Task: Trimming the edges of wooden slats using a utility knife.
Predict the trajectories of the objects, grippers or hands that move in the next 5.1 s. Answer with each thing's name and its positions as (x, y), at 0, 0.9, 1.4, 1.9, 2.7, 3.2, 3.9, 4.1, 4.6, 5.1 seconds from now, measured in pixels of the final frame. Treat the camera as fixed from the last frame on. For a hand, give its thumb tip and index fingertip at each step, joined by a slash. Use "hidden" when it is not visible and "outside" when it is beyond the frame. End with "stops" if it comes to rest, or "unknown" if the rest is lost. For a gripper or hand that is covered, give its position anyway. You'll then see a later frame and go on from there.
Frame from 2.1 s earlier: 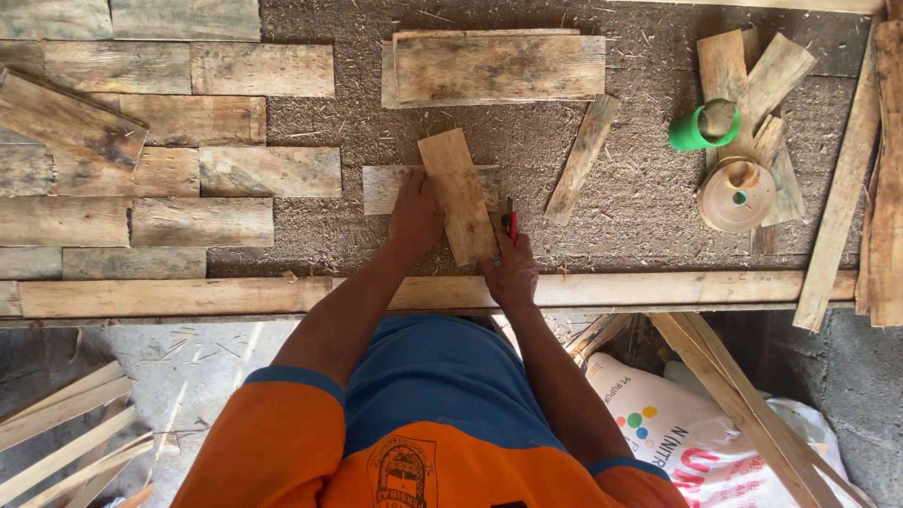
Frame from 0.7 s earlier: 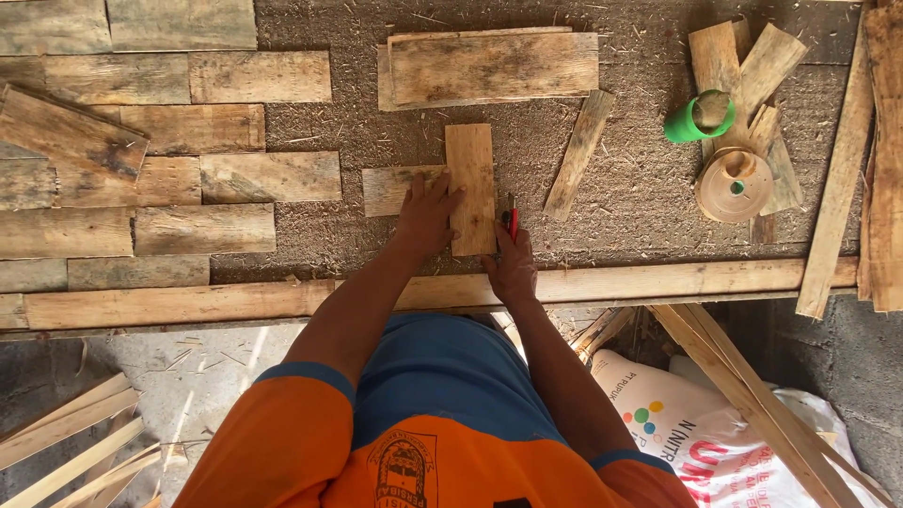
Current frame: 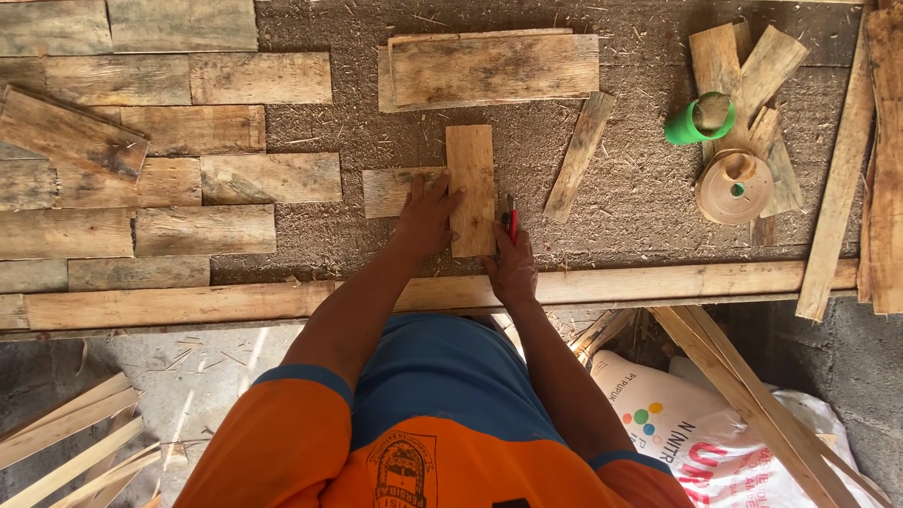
red utility knife: (512, 223) (512, 225) (508, 225) (518, 241) (529, 214) stops
left hand: (456, 240)/(463, 189) (463, 231)/(460, 198) (462, 223)/(473, 186) (467, 218)/(474, 184) (467, 220)/(477, 182) (470, 222)/(479, 182) stops
right hand: (478, 260)/(497, 222) (478, 262)/(496, 224) (477, 260)/(494, 224) (512, 240)/(527, 223) (522, 218)/(544, 213) (522, 203)/(539, 213) (527, 205)/(543, 208) (525, 204)/(536, 212) (531, 210)/(541, 206) (534, 206)/(535, 202)

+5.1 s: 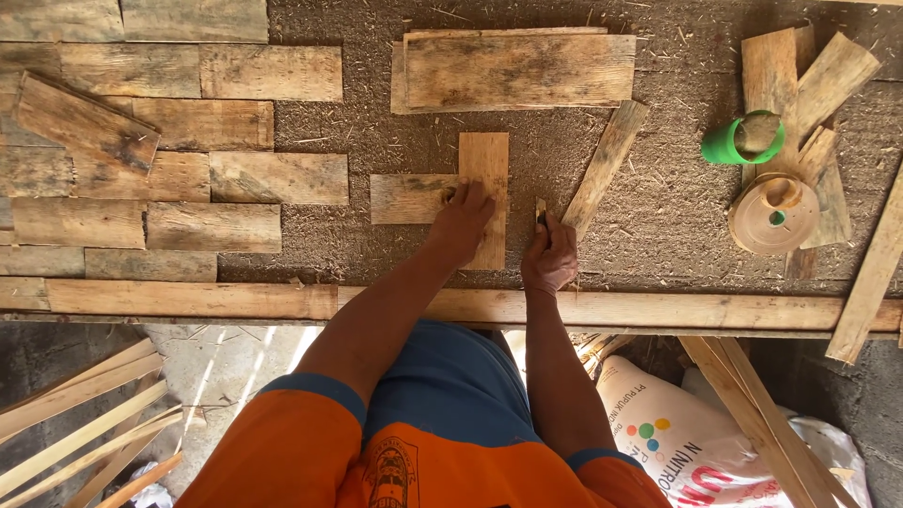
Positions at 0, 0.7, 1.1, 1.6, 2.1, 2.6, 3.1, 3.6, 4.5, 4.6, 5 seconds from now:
red utility knife: (543, 226) (542, 225) (535, 222) (533, 224) (526, 219) (529, 219) (533, 220) (524, 195) (508, 200) (509, 205) (507, 217)
left hand: (473, 239)/(492, 193) (475, 238)/(493, 193) (474, 238)/(494, 193) (474, 238)/(494, 196) (479, 229)/(490, 194) stops
right hand: (545, 221)/(547, 216) (534, 220)/(546, 219) (532, 221)/(542, 214) (529, 221)/(539, 218) (521, 222)/(527, 211) (523, 216)/(532, 211) (524, 231)/(548, 212) (517, 209)/(528, 189) (508, 217)/(509, 197) (510, 221)/(512, 200) (509, 237)/(512, 217)

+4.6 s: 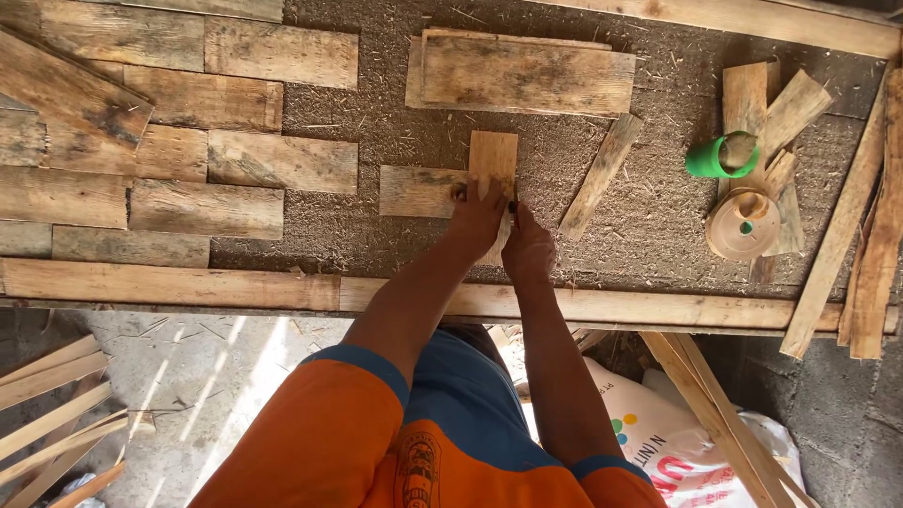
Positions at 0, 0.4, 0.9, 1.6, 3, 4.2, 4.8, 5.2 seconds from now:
red utility knife: (515, 209) (512, 220) (512, 238) (517, 194) (515, 195) (511, 250) (518, 185) (512, 217)
right hand: (517, 225)/(517, 205) (515, 240)/(516, 221) (511, 258)/(518, 237) (518, 207)/(518, 192) (518, 207)/(521, 190) (518, 264)/(517, 243) (520, 202)/(520, 181) (519, 239)/(517, 215)

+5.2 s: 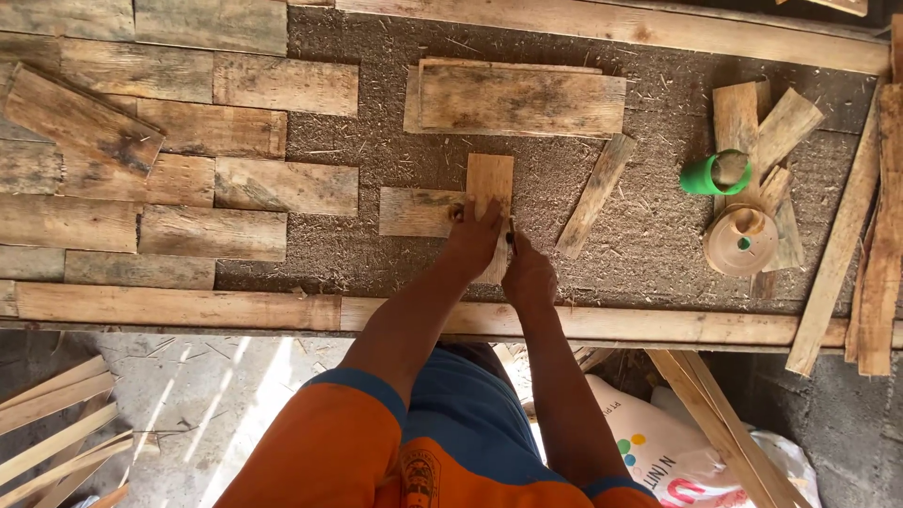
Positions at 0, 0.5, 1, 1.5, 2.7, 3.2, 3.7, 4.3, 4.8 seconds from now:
short tan wooden template slat: (488, 219) (487, 228) (486, 223) (485, 221) (566, 215) stops
wooden slat with a dark knot: (442, 213) (443, 222) (440, 217) (439, 218) (440, 219) (432, 232) stops
red utility knife: (511, 238) (509, 274) (534, 256) (521, 250) (597, 263) (540, 248) (510, 223) (516, 223) (516, 230)
left hand: (478, 243)/(500, 212) (478, 251)/(498, 218) (482, 251)/(494, 211) (466, 247)/(453, 196) (450, 224)/(456, 209) (474, 257)/(475, 204) (475, 253)/(484, 214) (470, 249)/(486, 213) (466, 253)/(484, 219)
right hand: (517, 260)/(515, 237) (515, 289)/(514, 269) (517, 282)/(522, 251) (466, 279)/(513, 243) (554, 279)/(590, 254) (527, 282)/(530, 246) (515, 255)/(517, 213) (520, 255)/(514, 219) (523, 256)/(524, 221)

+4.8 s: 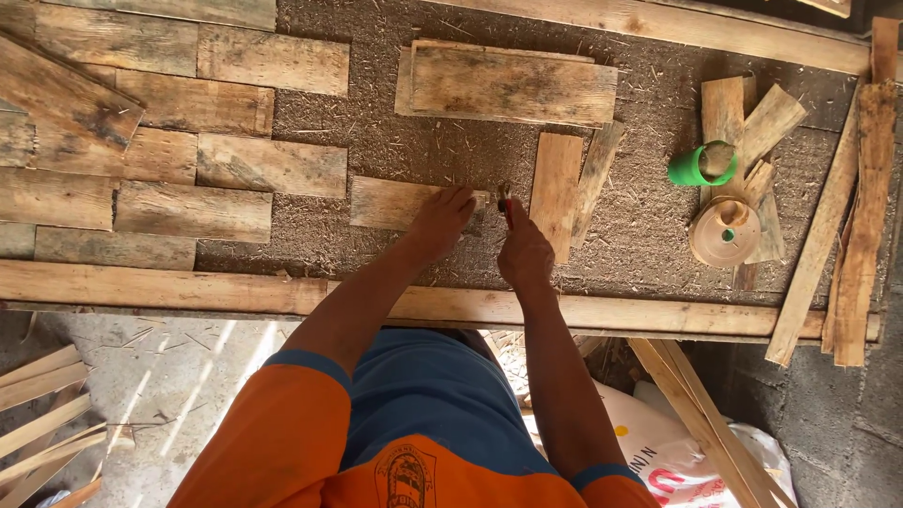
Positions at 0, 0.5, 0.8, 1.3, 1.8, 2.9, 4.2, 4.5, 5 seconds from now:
wooden slat with a dark knot: (419, 206) (418, 206) (418, 205) (419, 205) (420, 204) (429, 212) (378, 223) (344, 217) (81, 107)
red utility knife: (505, 209) (488, 212) (487, 210) (487, 211) (486, 213) (543, 216) (527, 238) stops
left hand: (454, 233)/(472, 199) (454, 229)/(479, 194) (461, 225)/(479, 192) (464, 221)/(474, 199) (468, 218)/(476, 196) (390, 253)/(365, 223) (376, 251)/(372, 258) (335, 245)/(333, 247) (49, 141)/(61, 151)
right hand: (511, 235)/(513, 200) (489, 245)/(500, 202) (488, 248)/(498, 200) (486, 247)/(494, 199) (488, 254)/(493, 211) (528, 256)/(547, 211) (452, 249)/(449, 249) (447, 244)/(438, 244) (463, 276)/(458, 270)

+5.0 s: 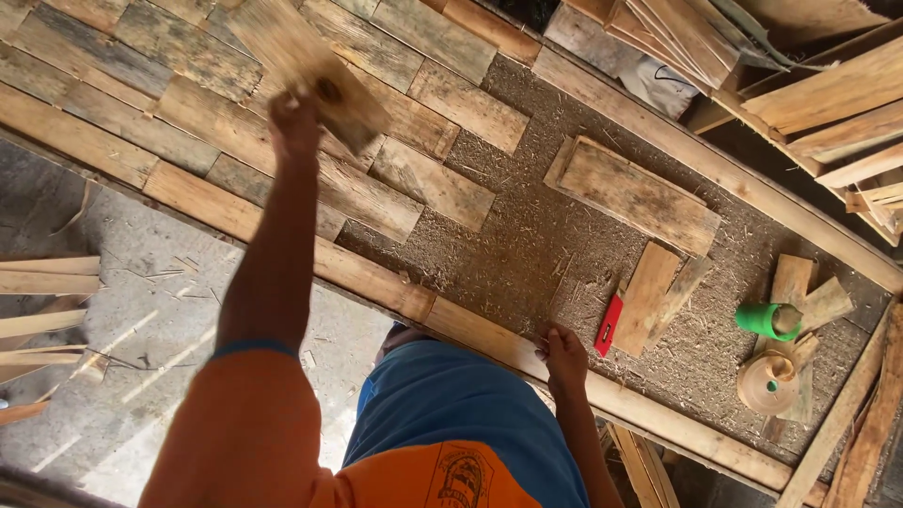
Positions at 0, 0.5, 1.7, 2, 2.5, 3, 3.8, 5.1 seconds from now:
short tan wooden template slat: (645, 298) (645, 298) (645, 298) (645, 298) (653, 304) (684, 327) (732, 345) (649, 290)
wooden slat with a dark knot: (310, 73) (295, 60) stops
red utility knife: (608, 322) (617, 314) (651, 320) (650, 323) (654, 335) (694, 376) (702, 388) (718, 358)
long wide dark-stained wooden slat: (639, 198) (639, 198) (639, 198) (639, 198) (644, 202) (622, 219) (575, 274) (586, 280)
left hand: (303, 90)/(293, 100) (423, 206)/(413, 193) (580, 218)/(574, 202) (586, 193)/(581, 169) (577, 188)/(574, 179) (535, 208)/(532, 201) (478, 247)/(476, 240) (498, 252)/(500, 245)
right hand: (554, 332)/(548, 326) (594, 329)/(620, 321) (626, 328)/(683, 330) (631, 331)/(684, 330) (635, 343)/(676, 352) (676, 370)/(682, 382) (686, 376)/(692, 379) (691, 344)/(695, 347)

